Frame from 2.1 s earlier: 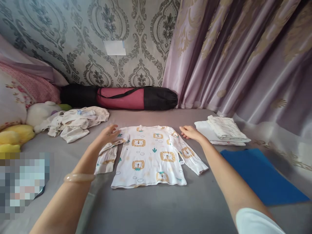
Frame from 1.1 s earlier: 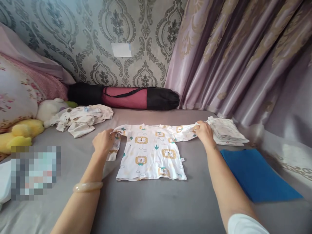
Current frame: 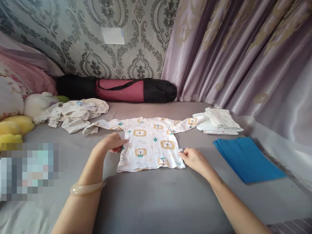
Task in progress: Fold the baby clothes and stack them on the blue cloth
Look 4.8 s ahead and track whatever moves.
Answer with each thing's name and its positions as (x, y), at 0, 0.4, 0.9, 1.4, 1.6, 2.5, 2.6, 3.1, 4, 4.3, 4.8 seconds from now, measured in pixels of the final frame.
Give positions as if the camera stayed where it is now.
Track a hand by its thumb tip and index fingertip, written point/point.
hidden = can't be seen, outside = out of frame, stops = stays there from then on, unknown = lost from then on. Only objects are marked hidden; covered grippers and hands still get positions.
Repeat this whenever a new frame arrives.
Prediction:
left hand: (130, 141)/(121, 148) (132, 152)/(124, 152) (127, 154)/(122, 150) (141, 137)/(142, 133) (141, 139)/(138, 132) (128, 132)/(125, 135) (127, 132)/(126, 135) (127, 131)/(125, 128) (138, 134)/(138, 134) (160, 129)/(163, 127) (172, 125)/(170, 121)
right hand: (180, 153)/(186, 159) (180, 158)/(184, 162) (183, 158)/(180, 153) (159, 136)/(160, 128) (155, 135)/(160, 127) (161, 120)/(158, 118) (161, 120)/(158, 118) (161, 126)/(164, 120) (197, 117)/(194, 111) (202, 124)/(201, 115) (204, 120)/(202, 119)

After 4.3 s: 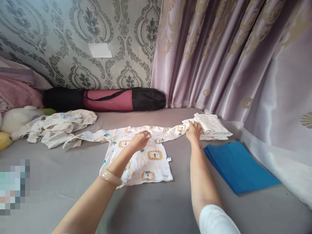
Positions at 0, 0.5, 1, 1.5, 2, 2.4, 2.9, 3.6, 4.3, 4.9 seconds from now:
left hand: (147, 138)/(151, 135) (160, 133)/(159, 129) (164, 136)/(159, 128) (153, 124)/(153, 124) (121, 123)/(133, 127) (131, 130)/(130, 131) (121, 133)/(118, 128) (151, 140)/(153, 134) (163, 151)/(164, 141) (133, 131)/(133, 128)
right hand: (190, 130)/(189, 121) (191, 126)/(190, 125) (185, 111)/(187, 115) (177, 111)/(178, 113) (138, 127)/(139, 119) (167, 119)/(164, 116) (162, 128)/(159, 125) (161, 125)/(158, 124) (158, 124)/(154, 124) (160, 127)/(161, 131)

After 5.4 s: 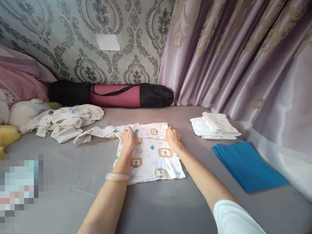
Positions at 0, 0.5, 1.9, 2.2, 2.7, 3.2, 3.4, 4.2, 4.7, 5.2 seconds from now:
left hand: (135, 132)/(131, 130) (142, 131)/(143, 124) (146, 133)/(137, 127) (141, 138)/(137, 131) (134, 146)/(131, 138) (121, 142)/(124, 137) (108, 141)/(110, 138) (90, 134)/(89, 134) (99, 132)/(98, 133) (98, 133)/(96, 134)
right hand: (168, 131)/(168, 131) (162, 131)/(159, 126) (164, 131)/(166, 125) (167, 129)/(168, 123) (156, 129)/(160, 123) (144, 132)/(146, 125) (132, 137)/(134, 128) (118, 132)/(117, 130) (107, 128)/(107, 127) (109, 122)/(110, 123)

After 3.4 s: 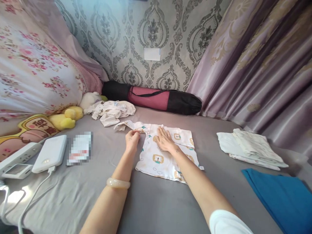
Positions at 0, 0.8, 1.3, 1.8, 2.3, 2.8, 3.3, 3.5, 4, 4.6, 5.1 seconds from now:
left hand: (138, 134)/(139, 132) (127, 125)/(126, 125) (132, 125)/(131, 125) (131, 125)/(130, 126) (133, 127)/(131, 125) (130, 123)/(129, 125) (127, 124)/(125, 123) (129, 119)/(128, 120) (122, 118)/(122, 115) (114, 116)/(119, 110) (124, 105)/(131, 100)
right hand: (157, 136)/(159, 129) (146, 128)/(144, 127) (138, 123)/(137, 122) (140, 119)/(140, 120) (141, 118)/(141, 120) (140, 119)/(140, 121) (143, 127)/(140, 120) (143, 128)/(141, 119) (144, 127)/(142, 128) (140, 131)/(144, 125) (157, 115)/(153, 116)

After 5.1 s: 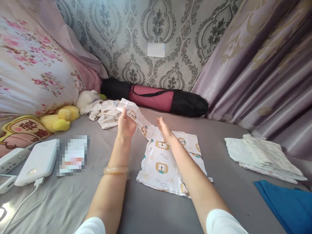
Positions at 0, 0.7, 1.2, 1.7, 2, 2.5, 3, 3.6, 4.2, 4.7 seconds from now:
left hand: (125, 106)/(132, 101) (182, 134)/(183, 128) (167, 141)/(166, 125) (155, 140)/(152, 128) (153, 141)/(153, 131) (152, 144)/(157, 138) (156, 141)/(154, 143) (153, 141)/(152, 141) (149, 144)/(146, 144) (153, 141)/(157, 141)
right hand: (160, 118)/(156, 118) (193, 132)/(181, 136) (183, 140)/(183, 139) (191, 140)/(191, 139) (193, 141)/(193, 142) (196, 142)/(197, 138) (175, 129)/(172, 130) (157, 124)/(156, 124) (154, 124)/(154, 124) (157, 125)/(157, 127)

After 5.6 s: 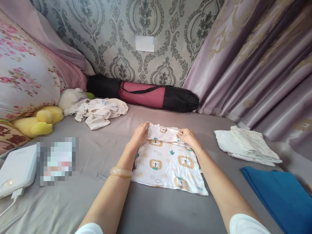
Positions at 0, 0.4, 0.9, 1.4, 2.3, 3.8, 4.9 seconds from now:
left hand: (145, 131)/(149, 124) (146, 134)/(151, 127) (145, 134)/(150, 127) (156, 130)/(158, 128) (158, 132)/(154, 126) (156, 149)/(153, 139) (158, 134)/(154, 127)
right hand: (178, 134)/(179, 135) (181, 132)/(182, 132) (183, 135)/(184, 135) (158, 136)/(158, 128) (175, 140)/(178, 133) (167, 134)/(171, 126) (179, 138)/(180, 131)

